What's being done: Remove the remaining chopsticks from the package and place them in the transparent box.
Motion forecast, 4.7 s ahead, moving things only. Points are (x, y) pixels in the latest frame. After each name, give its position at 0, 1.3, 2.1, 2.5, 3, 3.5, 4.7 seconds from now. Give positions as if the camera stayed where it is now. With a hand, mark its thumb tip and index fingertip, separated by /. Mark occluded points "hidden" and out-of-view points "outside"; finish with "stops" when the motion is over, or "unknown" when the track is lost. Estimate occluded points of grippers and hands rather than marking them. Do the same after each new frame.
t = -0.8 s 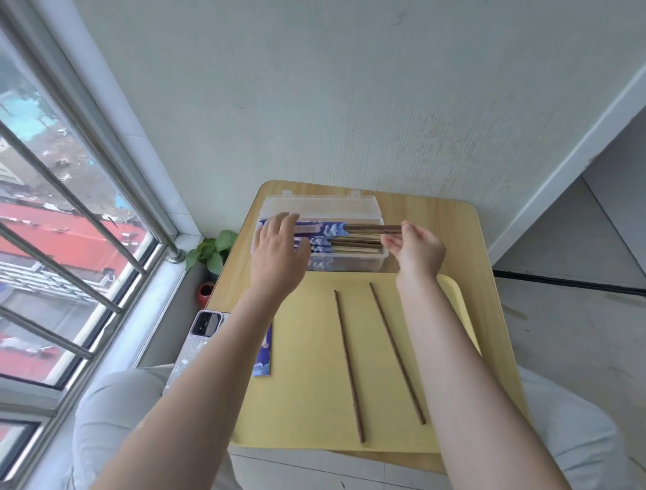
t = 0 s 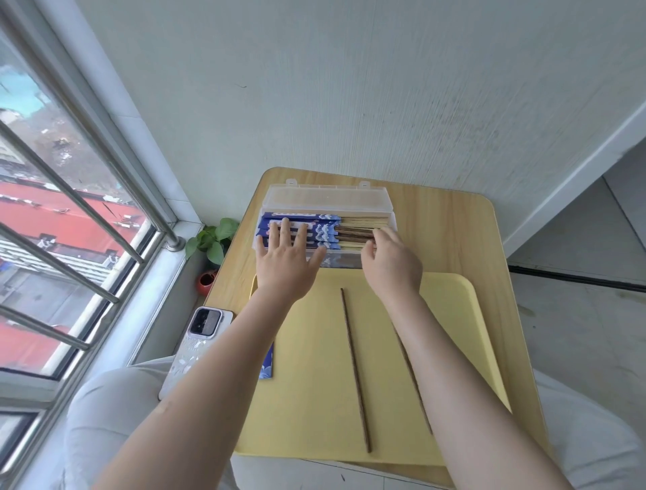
blue paper chopstick sleeve: (268, 360) (269, 309) (284, 340) (271, 330) (286, 316) (335, 342) (306, 377)
dark brown wooden chopstick: (356, 370) (353, 368) (386, 286) (393, 297) (390, 299) (381, 304) (317, 329)
dark brown wooden chopstick: (408, 366) (408, 366) hidden hidden hidden hidden (387, 364)
left hand: (323, 245)/(302, 220) (276, 334)/(273, 303) (295, 315)/(286, 325) (265, 311)/(269, 315) (284, 308)/(292, 309) (331, 319)/(326, 312) (315, 342)/(320, 340)
right hand: (377, 240)/(377, 242) (347, 340)/(354, 342) (359, 306)/(354, 307) (378, 298)/(365, 309) (364, 301)/(352, 302) (365, 311)/(374, 294) (387, 346)/(372, 318)

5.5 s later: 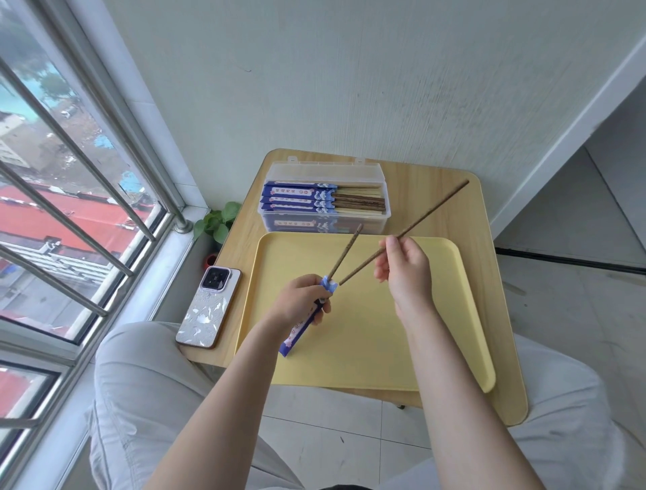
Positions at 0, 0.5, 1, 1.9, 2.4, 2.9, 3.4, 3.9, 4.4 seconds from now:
blue paper chopstick sleeve: (306, 318) (314, 313) (298, 308) (312, 195) (314, 204) (312, 204) (312, 204) (312, 204) hidden
dark brown wooden chopstick: (326, 283) (334, 279) (333, 283) (337, 193) (333, 202) (331, 203) (331, 203) (331, 203) hidden
dark brown wooden chopstick: (404, 233) (355, 261) (337, 286) (337, 197) (333, 205) (331, 206) (331, 206) (331, 206) hidden
left hand: (323, 297)/(324, 299) (324, 288)/(334, 295) (325, 288)/(333, 301) (303, 198)/(295, 174) (305, 198)/(297, 179) (301, 200)/(292, 182) (304, 199)/(295, 189) (302, 201)/(291, 181) (258, 198)/(246, 190)
right hand: (392, 240)/(380, 251) (350, 265)/(346, 278) (395, 249)/(395, 233) (402, 191)/(395, 188) (372, 196)/(382, 183) (383, 200)/(381, 196) (387, 195)/(386, 194) (392, 138)/(378, 146) (383, 194)/(381, 191)

